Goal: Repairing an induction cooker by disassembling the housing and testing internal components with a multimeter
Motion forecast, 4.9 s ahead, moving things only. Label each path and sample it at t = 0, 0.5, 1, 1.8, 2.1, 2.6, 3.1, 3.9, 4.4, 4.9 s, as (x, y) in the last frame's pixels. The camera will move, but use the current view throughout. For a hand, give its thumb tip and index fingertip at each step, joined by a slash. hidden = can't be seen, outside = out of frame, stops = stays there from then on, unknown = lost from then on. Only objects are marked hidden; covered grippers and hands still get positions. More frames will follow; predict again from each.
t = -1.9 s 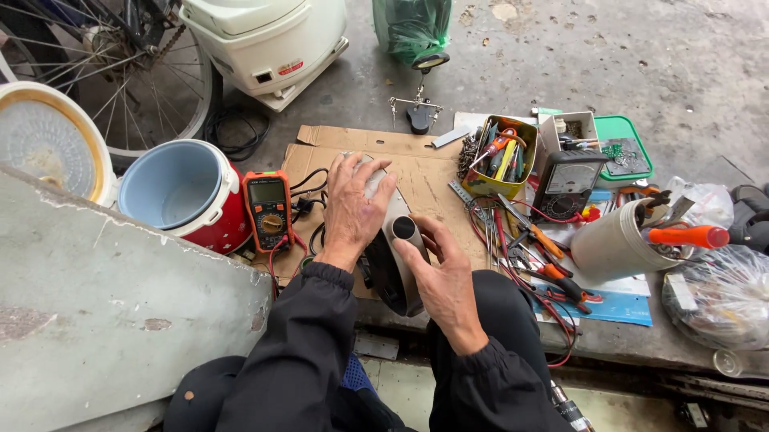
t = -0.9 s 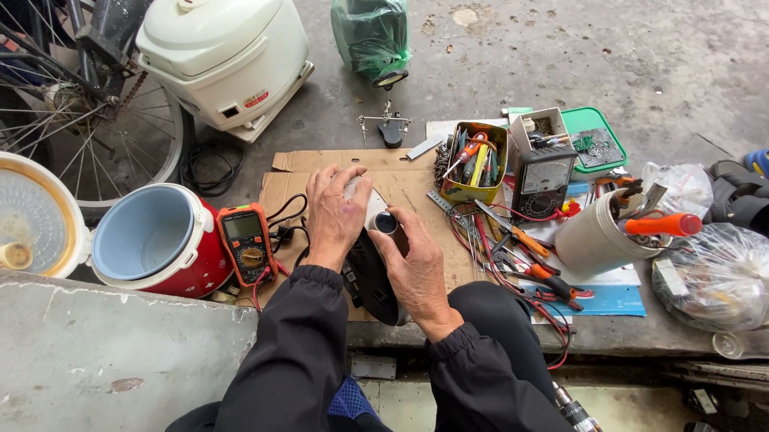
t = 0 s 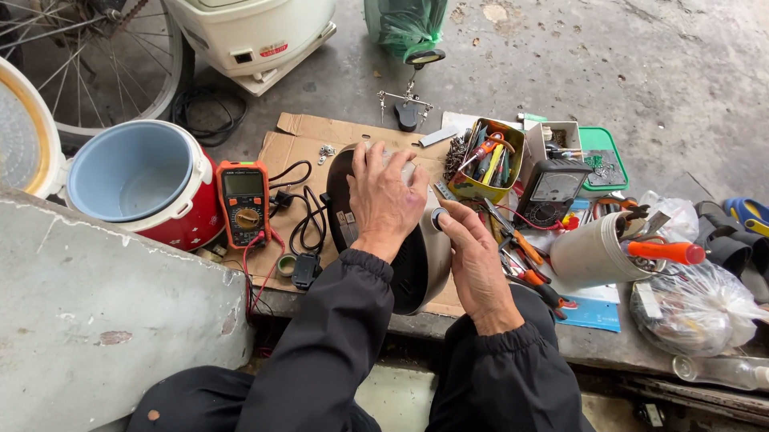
round black induction cooker: (392, 233) (391, 233) (389, 233) (392, 232) (390, 231) (389, 230) (390, 230) (392, 231) (392, 229) (399, 216)
left hand: (421, 169)/(413, 157) (420, 169)/(414, 158) (418, 168)/(412, 157) (418, 167)/(412, 158) (417, 166)/(413, 157) (416, 165)/(411, 156) (416, 167)/(410, 157) (415, 166)/(410, 155) (396, 195)/(372, 165) (365, 293)/(370, 286)
right hand: (443, 221)/(441, 200) (444, 222)/(440, 203) (441, 221)/(439, 203) (439, 221)/(437, 202) (440, 220)/(437, 203) (439, 220)/(437, 202) (439, 221)/(437, 202) (431, 234)/(444, 204) (408, 234)/(436, 210) (426, 206)/(445, 197)

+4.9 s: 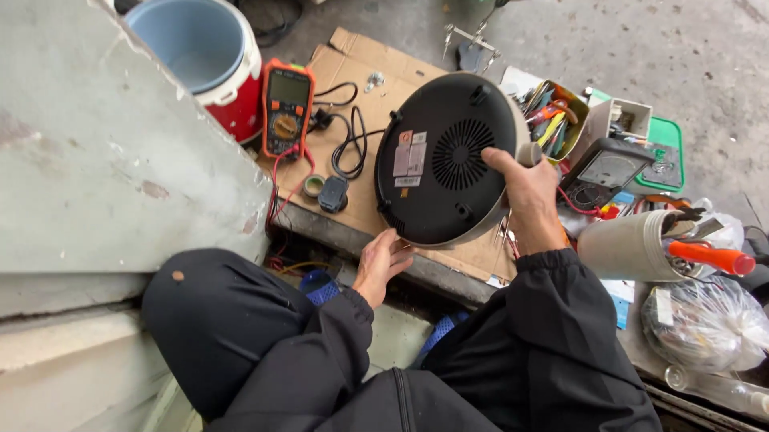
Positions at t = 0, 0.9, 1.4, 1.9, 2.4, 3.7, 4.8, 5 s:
round black induction cooker: (451, 161) (457, 135) (440, 170) (430, 195) (448, 209) (443, 188) (443, 200) (449, 207)
left hand: (395, 230)/(399, 226) (413, 175)/(413, 185) (377, 162)/(413, 163) (348, 223)/(368, 212) (406, 237)/(427, 247) (392, 216)/(386, 223) (398, 233)/(387, 243) (415, 253)/(406, 264)
right hand: (486, 154)/(506, 151) (460, 131)/(508, 115) (423, 219)/(442, 186) (414, 268)/(407, 235) (491, 261)/(498, 258) (444, 145)/(465, 121) (466, 116)/(475, 146) (450, 112)/(469, 151)

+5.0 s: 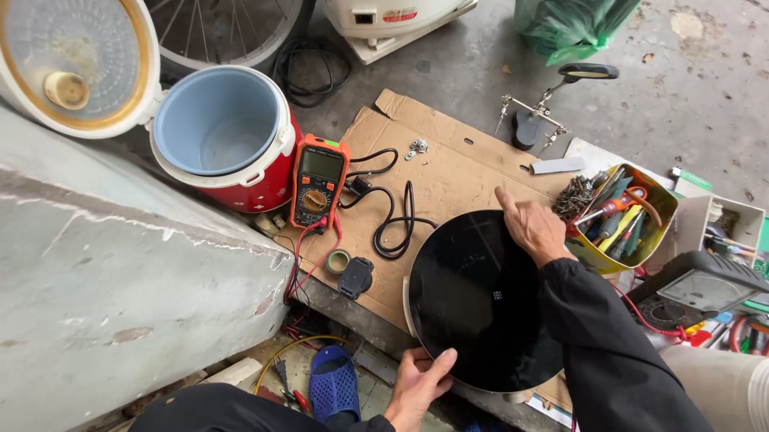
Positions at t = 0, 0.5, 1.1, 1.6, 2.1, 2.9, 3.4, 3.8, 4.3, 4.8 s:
round black induction cooker: (490, 301) (472, 285) (465, 264) (479, 265) (483, 277) (489, 262) stops
orange digital multimeter: (318, 184) (318, 184) (318, 184) (318, 184) (318, 184) (318, 184) (331, 186) (328, 184) (333, 173) (326, 176)
black power cord with plug: (384, 204) (384, 204) (384, 204) (384, 204) (384, 204) (384, 204) (388, 216) (382, 221) (382, 213) (375, 209)
left hand: (447, 354)/(435, 355) (449, 353)/(430, 356) (424, 318)/(402, 310) (441, 339)/(404, 305) (420, 314)/(395, 288) (355, 190)/(350, 184) (377, 203)/(375, 193) (383, 207)/(365, 205) (369, 215)/(368, 198) (343, 216)/(300, 183)
right hand: (501, 192)/(519, 233) (448, 180)/(461, 189) (568, 355)/(555, 332) (567, 384)/(563, 363) (539, 392)/(548, 360) (485, 353)/(480, 299) (490, 339)/(505, 296) (601, 252)/(572, 254) (631, 228)/(606, 238) (366, 207)/(377, 202)

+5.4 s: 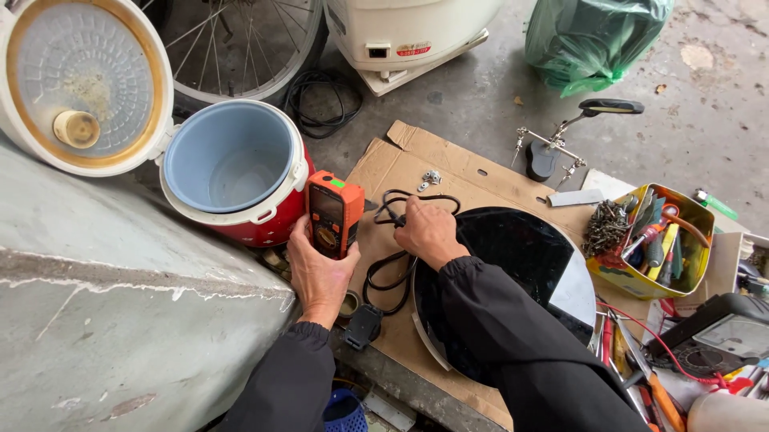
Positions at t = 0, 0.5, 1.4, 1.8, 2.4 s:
orange digital multimeter: (333, 215) (338, 207) (337, 253) stops
black power cord with plug: (396, 228) (392, 241) (325, 337) (321, 395) (375, 320)
left hand: (357, 246)/(305, 213) (353, 239)/(314, 210) (277, 421)/(290, 391) outside/(354, 422) outside/(340, 399)
right hand: (403, 229)/(414, 216) (395, 265)/(384, 221) (408, 329)/(406, 329) (347, 402)/(347, 347) (350, 399)/(351, 388)

